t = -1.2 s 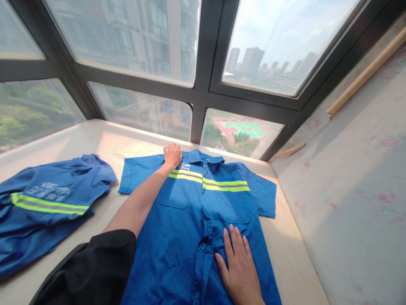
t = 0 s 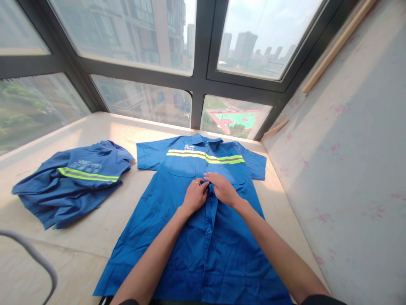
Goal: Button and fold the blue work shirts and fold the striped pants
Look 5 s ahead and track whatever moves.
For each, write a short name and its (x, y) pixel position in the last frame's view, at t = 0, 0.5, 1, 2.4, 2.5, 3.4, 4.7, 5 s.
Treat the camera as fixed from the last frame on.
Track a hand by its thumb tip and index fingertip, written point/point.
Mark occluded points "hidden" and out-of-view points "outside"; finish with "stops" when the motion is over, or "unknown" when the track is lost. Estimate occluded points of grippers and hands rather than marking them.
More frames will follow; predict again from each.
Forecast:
left hand: (207, 189)/(209, 183) (207, 185)/(204, 180) (207, 181)/(204, 180) (208, 180)/(208, 180) (208, 180)/(208, 180) (208, 176)/(210, 177) (210, 182)/(209, 174) (208, 182)/(210, 174)
right hand: (215, 185)/(201, 178) (214, 176)/(213, 177) (214, 178)/(208, 180) (213, 180)/(211, 181) (213, 180)/(210, 181) (213, 178)/(207, 176) (212, 178)/(207, 179) (211, 178)/(208, 180)

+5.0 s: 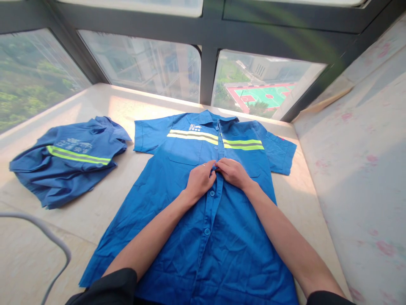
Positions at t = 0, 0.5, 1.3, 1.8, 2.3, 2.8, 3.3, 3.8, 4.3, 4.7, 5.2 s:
left hand: (213, 172)/(216, 162) (212, 172)/(216, 162) (211, 169)/(214, 162) (210, 169)/(215, 165) (210, 167)/(211, 165) (211, 169)/(206, 156) (208, 169)/(205, 157) (206, 170)/(198, 154) (171, 151)/(169, 145) (152, 146)/(139, 144) (147, 132)/(149, 127)
right hand: (217, 168)/(213, 169) (219, 167)/(213, 169) (217, 166)/(216, 166) (215, 170)/(215, 170) (214, 168)/(213, 166) (222, 166)/(226, 154) (225, 167)/(230, 155) stops

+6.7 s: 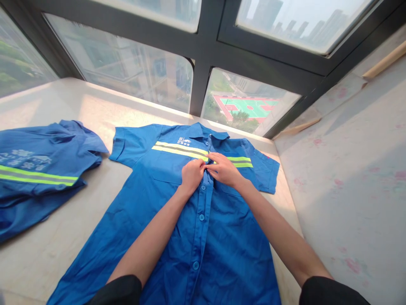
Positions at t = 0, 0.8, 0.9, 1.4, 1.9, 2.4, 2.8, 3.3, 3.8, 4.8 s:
right hand: (208, 169)/(204, 170) (207, 164)/(203, 164) (207, 164)/(203, 164) (208, 165)/(203, 167) (208, 163)/(205, 165) (208, 163)/(202, 163) (208, 164)/(202, 161) (208, 164)/(202, 164) stops

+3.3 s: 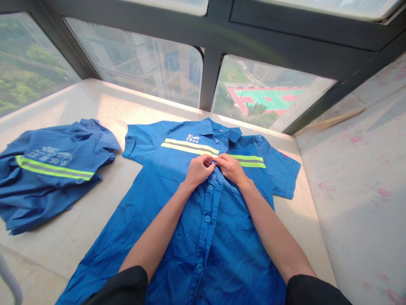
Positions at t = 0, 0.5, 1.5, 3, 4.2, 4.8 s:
blue work shirt with reflective stripes: (204, 224) (204, 224) (203, 224) (205, 218) (200, 198) (201, 201)
left hand: (214, 165)/(215, 162) (211, 167)/(215, 162) (210, 164)/(214, 160) (211, 165)/(214, 161) (208, 145)/(210, 143) (211, 144)/(212, 143)
right hand: (216, 163)/(210, 163) (219, 162)/(212, 165) (217, 161)/(211, 165) (220, 158)/(218, 146) (216, 146)/(212, 144) (216, 144)/(213, 144)

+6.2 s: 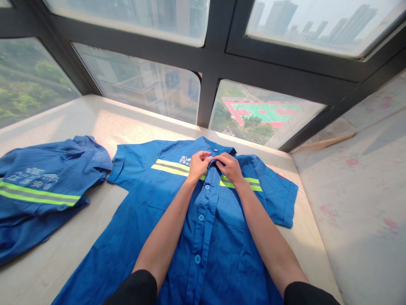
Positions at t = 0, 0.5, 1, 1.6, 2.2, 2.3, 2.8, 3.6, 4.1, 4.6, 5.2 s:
left hand: (211, 158)/(211, 155) (210, 160)/(211, 155) (211, 162)/(213, 155) (209, 165)/(213, 159) (210, 164)/(215, 164) (209, 164)/(214, 163) (207, 165)/(213, 160) (211, 166)/(212, 160) stops

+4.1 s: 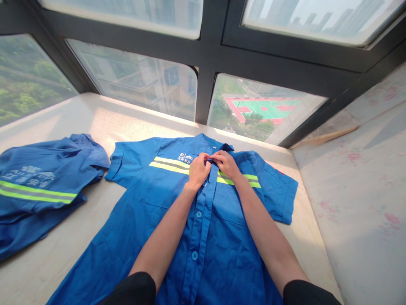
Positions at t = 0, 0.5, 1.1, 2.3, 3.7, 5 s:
left hand: (207, 163)/(210, 158) (210, 164)/(212, 160) (208, 163)/(210, 159) (206, 159)/(208, 154) (206, 163)/(208, 156) (208, 230)/(207, 206)
right hand: (213, 159)/(207, 160) (215, 159)/(208, 160) (213, 159)/(208, 159) (213, 155)/(213, 157) (207, 164)/(204, 154) (215, 154)/(222, 142)

